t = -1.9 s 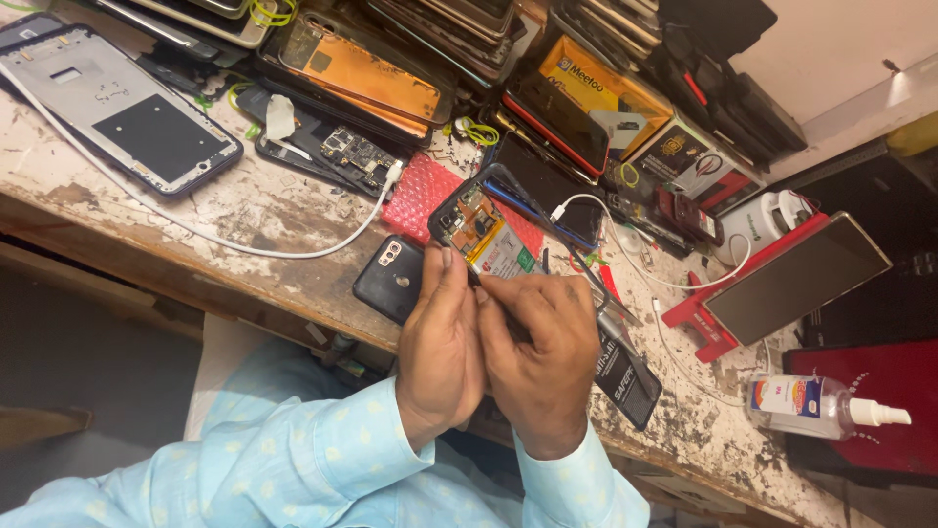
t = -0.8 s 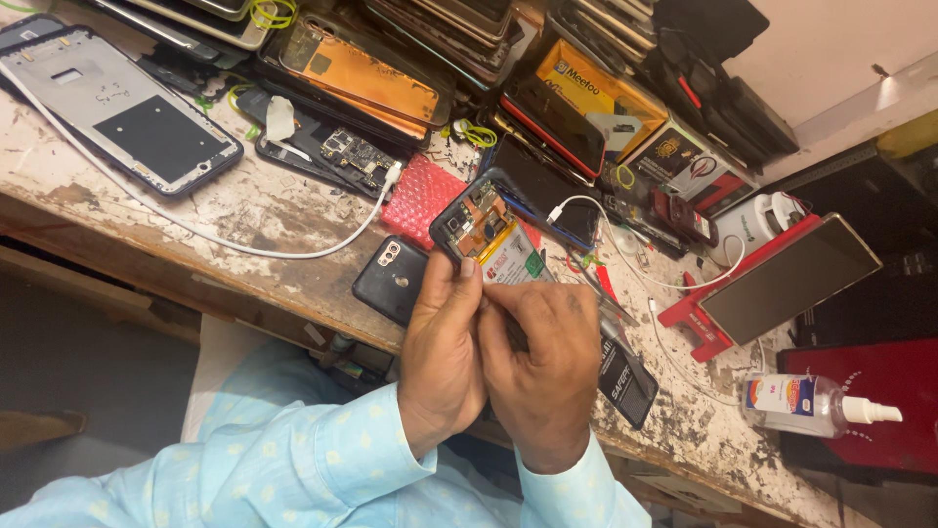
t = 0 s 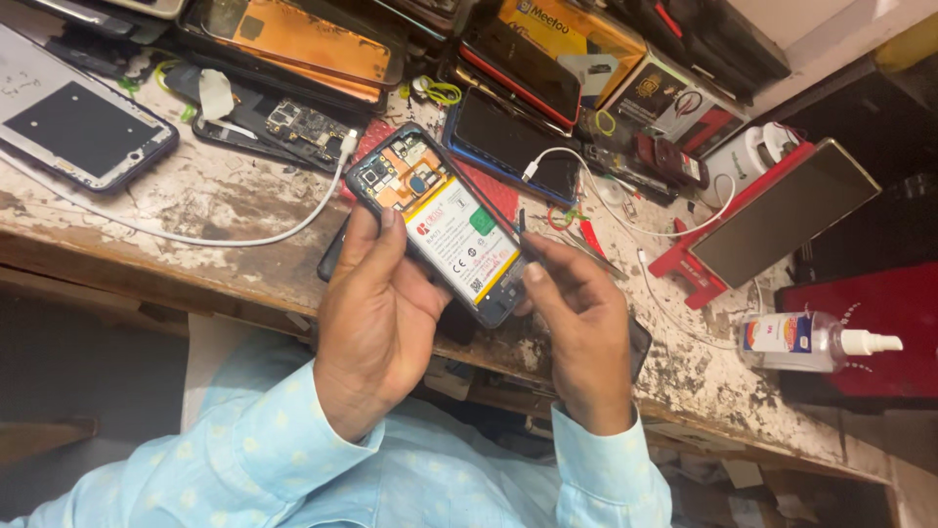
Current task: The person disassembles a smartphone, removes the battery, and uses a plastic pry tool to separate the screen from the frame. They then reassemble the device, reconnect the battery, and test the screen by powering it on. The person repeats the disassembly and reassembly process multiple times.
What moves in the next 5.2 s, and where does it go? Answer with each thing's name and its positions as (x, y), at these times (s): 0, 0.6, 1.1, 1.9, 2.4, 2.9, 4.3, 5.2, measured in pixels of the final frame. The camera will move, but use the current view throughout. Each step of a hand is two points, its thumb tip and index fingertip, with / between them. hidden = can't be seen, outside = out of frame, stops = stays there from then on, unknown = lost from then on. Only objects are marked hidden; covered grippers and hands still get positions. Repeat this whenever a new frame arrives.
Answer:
black smartphone with exposed battery and circuit board: (441, 226) (417, 223) (397, 220) (412, 277) (414, 319) (419, 335) (460, 329) (501, 307)
left hand: (391, 213)/(406, 172) (359, 217)/(372, 168) (333, 216)/(352, 170) (358, 248)/(402, 212) (366, 278)/(409, 265) (377, 299)/(418, 286) (426, 234)/(462, 263) (492, 319)/(500, 280)
right hand: (531, 272)/(530, 238) (519, 277)/(503, 253) (449, 322)/(441, 295) (495, 296)/(476, 290) (475, 293)/(466, 281) (483, 285)/(470, 276) (525, 250)/(512, 255) (571, 248)/(550, 236)

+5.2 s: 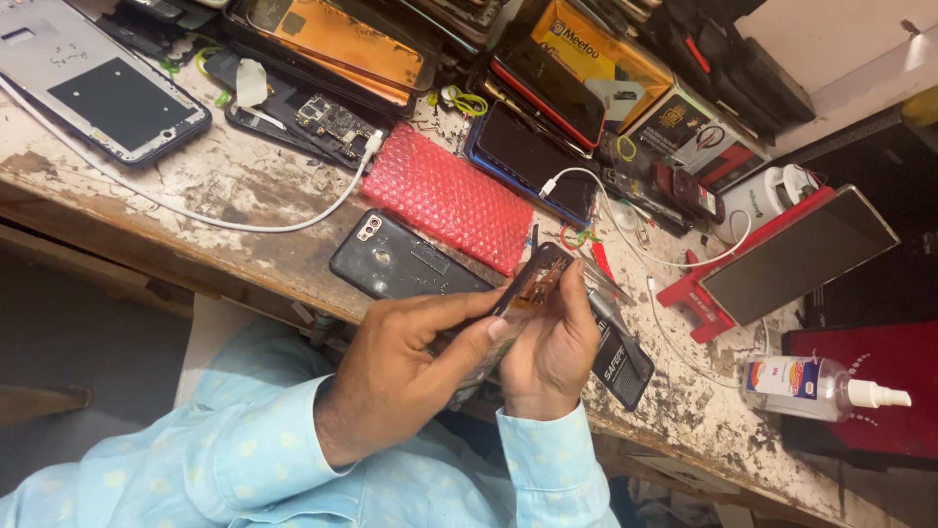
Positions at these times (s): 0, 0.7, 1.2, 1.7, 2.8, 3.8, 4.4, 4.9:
black smartphone with exposed battery and circuit board: (506, 320) (514, 314) (515, 304) (505, 314) (539, 326) (534, 321) (528, 311) (521, 313)
left hand: (496, 330)/(508, 292) (478, 337)/(494, 315) (442, 352)/(446, 364) (485, 386)/(511, 295) (490, 409)/(503, 252) (508, 396)/(516, 268) (514, 361)/(527, 293) (503, 349)/(524, 296)
right hand: (581, 269)/(561, 254) (596, 269)/(568, 244) (611, 263)/(588, 236) (589, 260)/(577, 230) (557, 377)/(650, 265) (567, 359)/(638, 259) (563, 328)/(614, 265) (555, 327)/(605, 274)

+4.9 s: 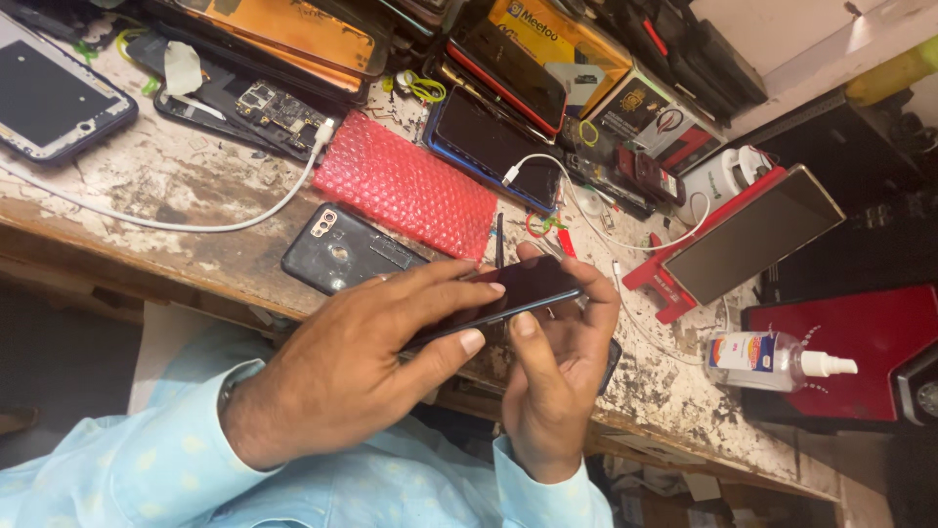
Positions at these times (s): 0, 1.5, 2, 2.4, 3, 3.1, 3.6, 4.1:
black smartphone with exposed battery and circuit board: (487, 305) (482, 303) (478, 303) (491, 309) (495, 310) (496, 312) (473, 314) (441, 314)
left hand: (469, 343)/(489, 287) (477, 356)/(494, 283) (480, 361)/(493, 280) (487, 371)/(494, 260) (487, 384)/(479, 249) (487, 384)/(481, 254) (460, 358)/(494, 269) (408, 343)/(472, 280)
right hand: (522, 318)/(570, 261) (509, 322)/(580, 236) (505, 335)/(584, 227) (515, 340)/(591, 253) (516, 355)/(599, 268) (513, 355)/(596, 271) (496, 345)/(576, 235) (458, 354)/(500, 286)

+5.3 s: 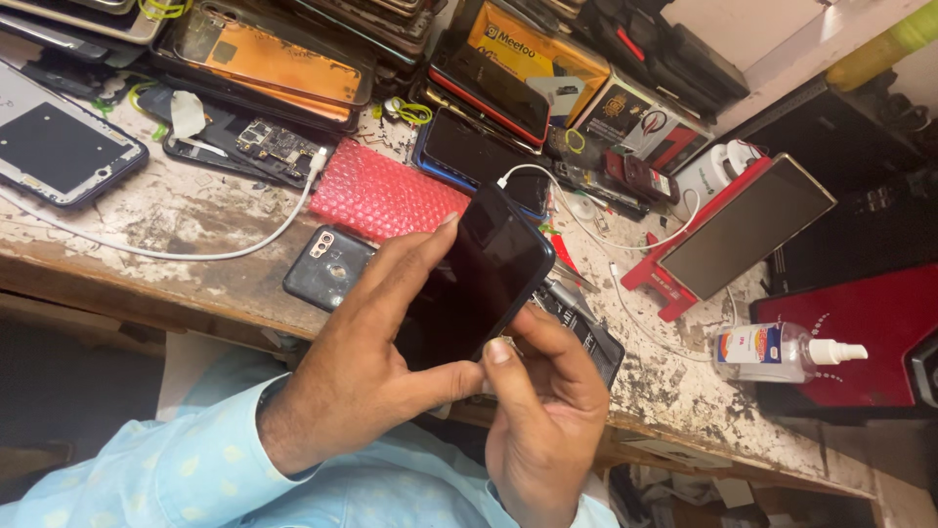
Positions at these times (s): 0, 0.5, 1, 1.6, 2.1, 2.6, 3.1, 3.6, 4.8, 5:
black smartphone with exposed battery and circuit board: (466, 290) (461, 293) (466, 298) (472, 295) (471, 295) (471, 297) (473, 296) (472, 316) (464, 310) (466, 310)
left hand: (482, 376)/(455, 220) (474, 382)/(460, 226) (477, 380)/(461, 232) (484, 376)/(462, 224) (486, 378)/(456, 227) (484, 379)/(452, 227) (488, 382)/(456, 227) (478, 373)/(477, 251) (481, 368)/(456, 245) (485, 366)/(457, 246)
right hand: (500, 350)/(513, 316) (496, 360)/(512, 308) (502, 349)/(516, 292) (511, 339)/(523, 292) (511, 338)/(525, 294) (508, 339)/(524, 292) (509, 338)/(526, 294) (510, 339)/(528, 290) (510, 334)/(528, 293) (498, 339)/(520, 316)

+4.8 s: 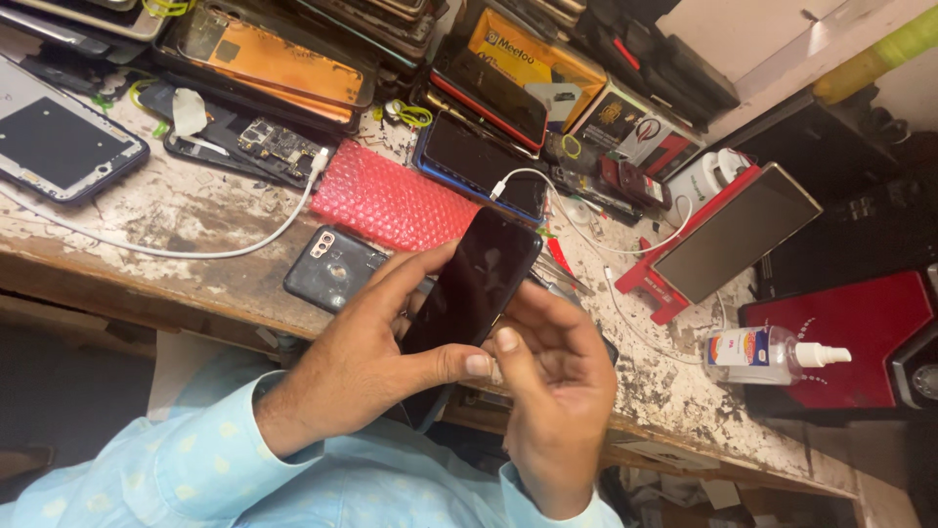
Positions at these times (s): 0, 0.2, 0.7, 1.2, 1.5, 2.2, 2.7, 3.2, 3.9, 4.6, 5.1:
left hand: (480, 368)/(455, 247) (484, 366)/(457, 248) (482, 366)/(458, 251) (478, 362)/(457, 258) (474, 360)/(456, 263) (467, 364)/(452, 269) (473, 377)/(450, 252) (471, 386)/(442, 245) stops
right hand: (508, 335)/(526, 295) (497, 340)/(519, 318) (492, 338)/(507, 319) (488, 337)/(510, 314) (483, 335)/(501, 314) (476, 342)/(495, 322) (495, 342)/(498, 331) (492, 344)/(493, 343) (500, 343)/(501, 337) stops

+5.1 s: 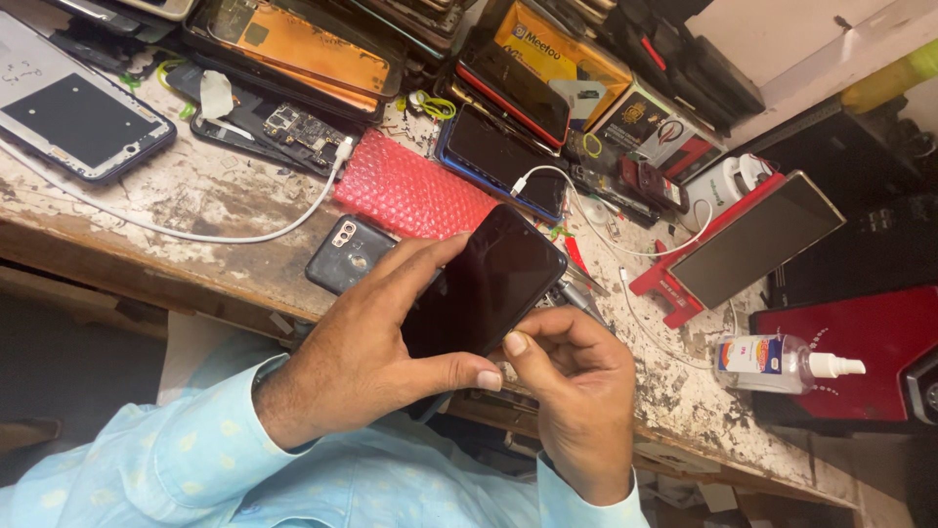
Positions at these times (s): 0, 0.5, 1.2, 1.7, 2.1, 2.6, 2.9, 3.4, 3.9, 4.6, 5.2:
black smartphone with exposed battery and circuit board: (475, 302) (475, 303) (457, 305) (398, 261) (374, 232) (398, 297) (407, 310) (414, 304) (411, 315) (412, 320) (420, 346)
left hand: (493, 381)/(463, 233) (494, 383)/(462, 233) (455, 300)/(478, 255) (366, 259)/(386, 257) (365, 248)/(389, 223) (383, 325)/(408, 294) (398, 337)/(421, 308) (396, 330)/(423, 300) (395, 339)/(420, 310) (398, 344)/(421, 316) (403, 375)/(431, 346)
right hand: (515, 338)/(517, 335) (515, 339)/(517, 333) (526, 348)/(523, 338) (511, 325)/(518, 314) (512, 341)/(519, 333) (442, 302)/(458, 260) (469, 274)/(481, 262) (451, 311)/(471, 287) (441, 317)/(453, 304) (447, 321)/(451, 290) (463, 264)/(443, 276)

